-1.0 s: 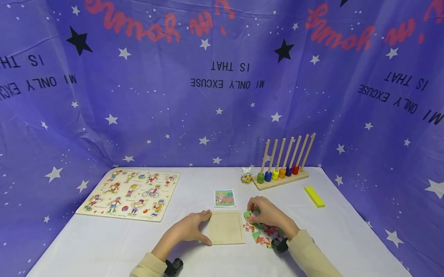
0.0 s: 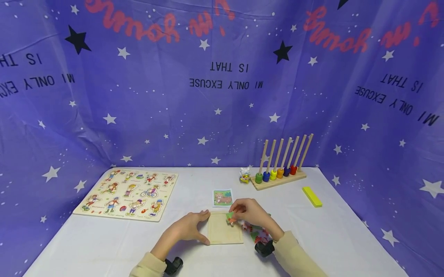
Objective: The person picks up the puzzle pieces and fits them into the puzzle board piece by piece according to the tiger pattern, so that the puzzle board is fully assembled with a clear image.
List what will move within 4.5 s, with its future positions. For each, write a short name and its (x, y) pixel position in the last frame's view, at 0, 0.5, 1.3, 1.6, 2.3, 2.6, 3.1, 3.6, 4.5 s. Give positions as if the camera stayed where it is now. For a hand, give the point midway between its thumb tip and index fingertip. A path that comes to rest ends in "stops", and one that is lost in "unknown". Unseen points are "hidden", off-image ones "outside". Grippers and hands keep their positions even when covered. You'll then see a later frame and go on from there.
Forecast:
green and orange corner puzzle piece: (231, 219) (219, 218) (216, 219) stops
right hand: (230, 216) (218, 216) (215, 216) (214, 218) (215, 220) (215, 220) (232, 211) (247, 207) (252, 210)

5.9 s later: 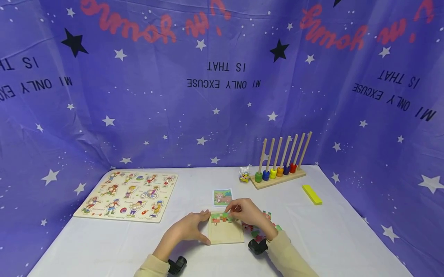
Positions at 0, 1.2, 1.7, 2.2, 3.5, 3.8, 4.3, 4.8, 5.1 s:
right hand: (226, 215) (222, 215) (221, 219) (221, 219) (249, 218) (256, 222) stops

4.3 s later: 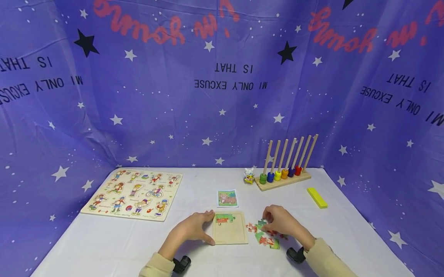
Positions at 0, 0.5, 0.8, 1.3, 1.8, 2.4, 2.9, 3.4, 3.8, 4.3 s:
green and teal corner puzzle piece: (262, 224) (262, 224) (263, 223) (261, 221) (257, 218) (250, 217) (245, 218) (240, 219) stops
right hand: (262, 226) (261, 225) (261, 224) (259, 221) (254, 219) (248, 216) (243, 216) (238, 214) (234, 214) (233, 214)

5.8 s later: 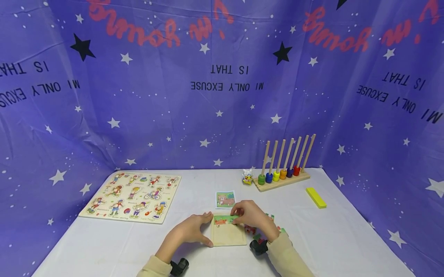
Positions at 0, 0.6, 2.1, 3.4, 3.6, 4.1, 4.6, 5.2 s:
right hand: (231, 221) (231, 222) (232, 220) (250, 231) (249, 231) (252, 230) (255, 226) (246, 224)

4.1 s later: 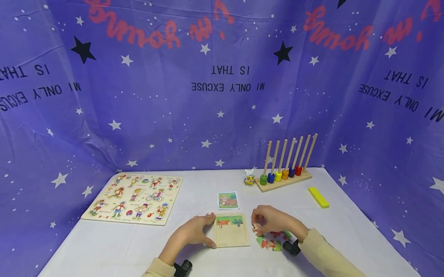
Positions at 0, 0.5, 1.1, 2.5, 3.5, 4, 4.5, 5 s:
orange and white tiger face puzzle piece: (257, 228) (259, 226) (251, 225) (223, 226) stops
right hand: (255, 231) (258, 227) (248, 224) (222, 229) (222, 231) stops

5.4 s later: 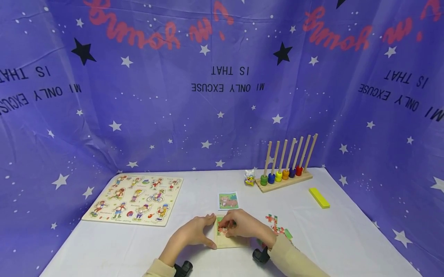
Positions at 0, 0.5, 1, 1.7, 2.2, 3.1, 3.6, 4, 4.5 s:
orange tiger body puzzle piece: (278, 229) (278, 229) (278, 229) (278, 229) (275, 229) (271, 228) (257, 224) (247, 228) (235, 230)
right hand: (221, 233) (232, 229) (253, 224) (272, 231) (272, 232) (269, 224) (254, 222) (243, 225) (231, 227)

